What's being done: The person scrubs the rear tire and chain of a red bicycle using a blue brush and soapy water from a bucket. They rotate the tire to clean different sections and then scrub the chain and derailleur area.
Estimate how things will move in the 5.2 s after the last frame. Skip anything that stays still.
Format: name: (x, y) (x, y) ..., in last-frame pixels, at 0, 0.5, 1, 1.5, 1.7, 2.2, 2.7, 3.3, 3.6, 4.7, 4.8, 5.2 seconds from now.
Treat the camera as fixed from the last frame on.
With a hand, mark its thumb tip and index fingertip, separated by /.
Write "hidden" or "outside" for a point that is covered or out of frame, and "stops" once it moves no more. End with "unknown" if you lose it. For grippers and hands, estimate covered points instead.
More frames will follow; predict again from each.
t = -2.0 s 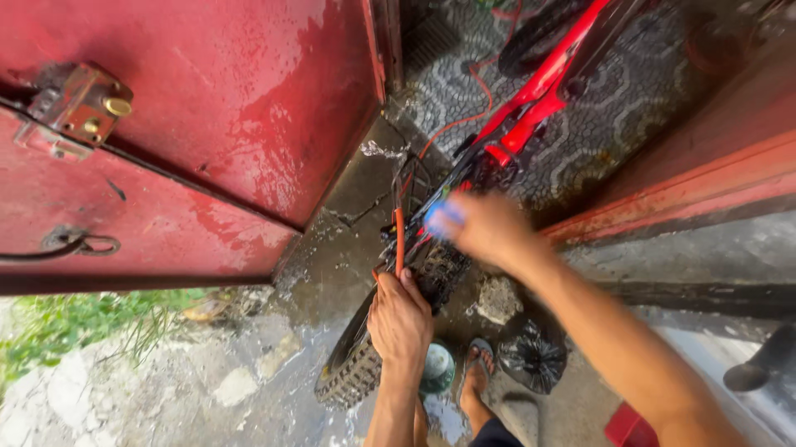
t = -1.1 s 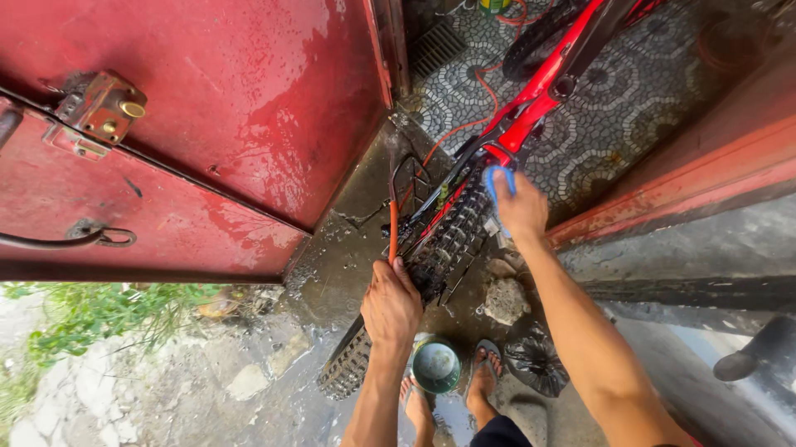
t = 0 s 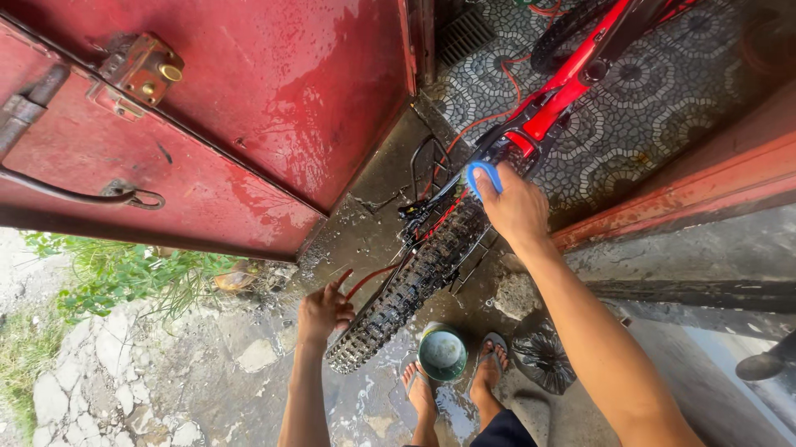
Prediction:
blue scrub brush: (484, 181) (503, 161) (458, 191) (559, 219) (598, 322) (542, 409) outside outside outside outside outside outside
orange water hose: (361, 286) (359, 262) (378, 260) (394, 235) (351, 246) (369, 332) (366, 331) (353, 297) (331, 336) (329, 346) (328, 345) (322, 350)
red bicycle's rear wheel with knobby tire: (418, 273) (429, 260) (429, 263) (443, 243) (409, 261) stops
left hand: (333, 284)/(347, 296) (375, 285)/(368, 269) (440, 295)/(390, 289) (404, 253)/(384, 222) (355, 265)/(346, 262) (363, 347)/(355, 338) (359, 345)/(349, 332) (360, 322)/(337, 295) (333, 359)/(317, 333) (327, 370)/(312, 349) (325, 371)/(311, 350) (320, 375)/(305, 356)
right hand: (478, 175)/(493, 177) (495, 155)/(513, 161) (447, 196)/(456, 193) (551, 222)/(574, 209) (596, 315)/(620, 304) (541, 409)/(566, 392) outside outside outside outside outside outside

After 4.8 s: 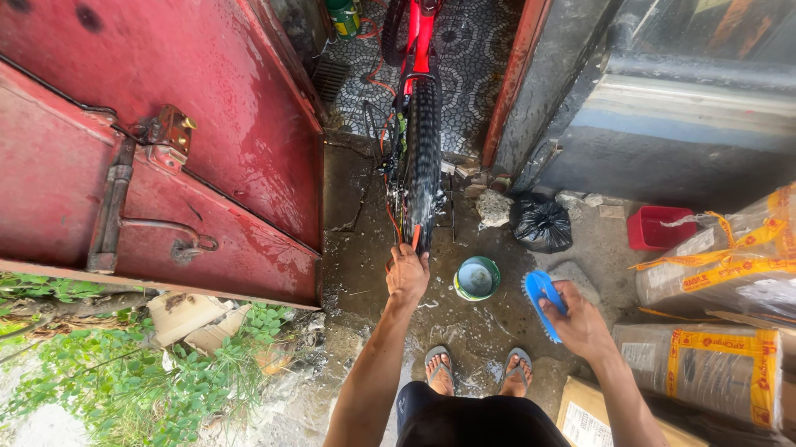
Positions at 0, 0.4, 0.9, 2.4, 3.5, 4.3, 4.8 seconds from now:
blue scrub brush: (546, 303) (552, 313) (559, 316) (570, 330) (591, 323) (586, 262) (588, 248)
orange water hose: (415, 237) (414, 247) (416, 244) (419, 231) (423, 220) (343, 231) (370, 279)
left hand: (426, 254)/(407, 253) (426, 263)/(407, 262) (430, 261)/(408, 256) (434, 248)/(412, 243) (438, 237)/(413, 231) (358, 251)/(350, 233) (363, 274)/(360, 290)
right hand: (543, 302)/(552, 291) (550, 310)/(559, 298) (557, 313)/(568, 303) (567, 329)/(579, 319) (587, 318)/(598, 313) (584, 257)/(587, 249) (584, 244)/(585, 235)

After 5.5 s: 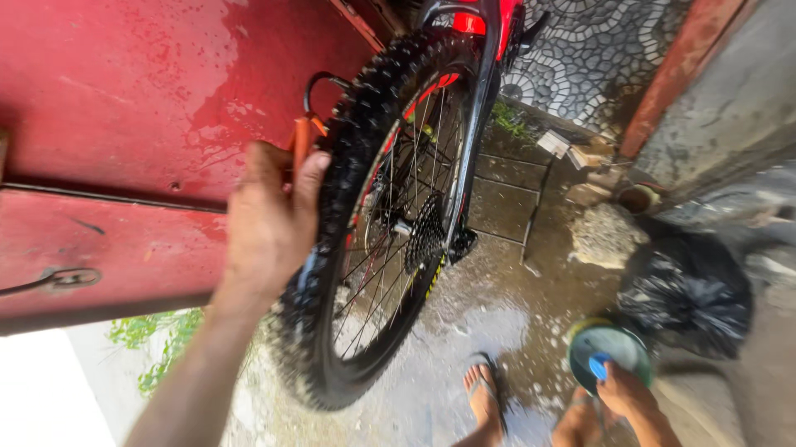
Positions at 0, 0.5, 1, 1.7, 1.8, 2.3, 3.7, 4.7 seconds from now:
blue scrub brush: (601, 368) (596, 364) (590, 361) (410, 152) (383, 213) (330, 343) (408, 162) (396, 185)
orange water hose: (302, 143) (321, 147) (274, 133) (287, 229) (290, 228) (305, 210) (277, 314) (300, 235)
red bicycle's rear wheel with knobby tire: (379, 217) (371, 250) (341, 227) (360, 272) (359, 271) (374, 258) stops
left hand: (319, 157)/(291, 164) (325, 163)/(300, 179) (283, 154)/(259, 145) (282, 238)/(301, 248) (295, 234)/(307, 255) (304, 221)/(316, 244) (267, 330)/(289, 326) (305, 244)/(313, 244)
right hand: (594, 374)/(603, 358) (550, 328)/(561, 325) (595, 330)/(605, 343) (394, 176)/(400, 195) (382, 218)/(385, 227) (345, 279)/(355, 273) (396, 150)/(401, 171) (393, 175)/(399, 200)

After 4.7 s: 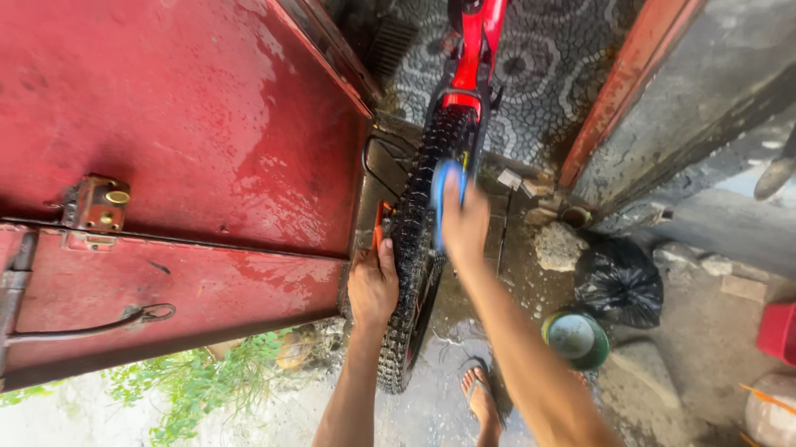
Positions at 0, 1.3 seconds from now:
blue scrub brush: (448, 196) (451, 142)
orange water hose: (379, 233) (370, 271)
left hand: (388, 238)/(384, 240) (381, 285)/(383, 291)
right hand: (451, 190)/(446, 206) (444, 146)/(450, 157)

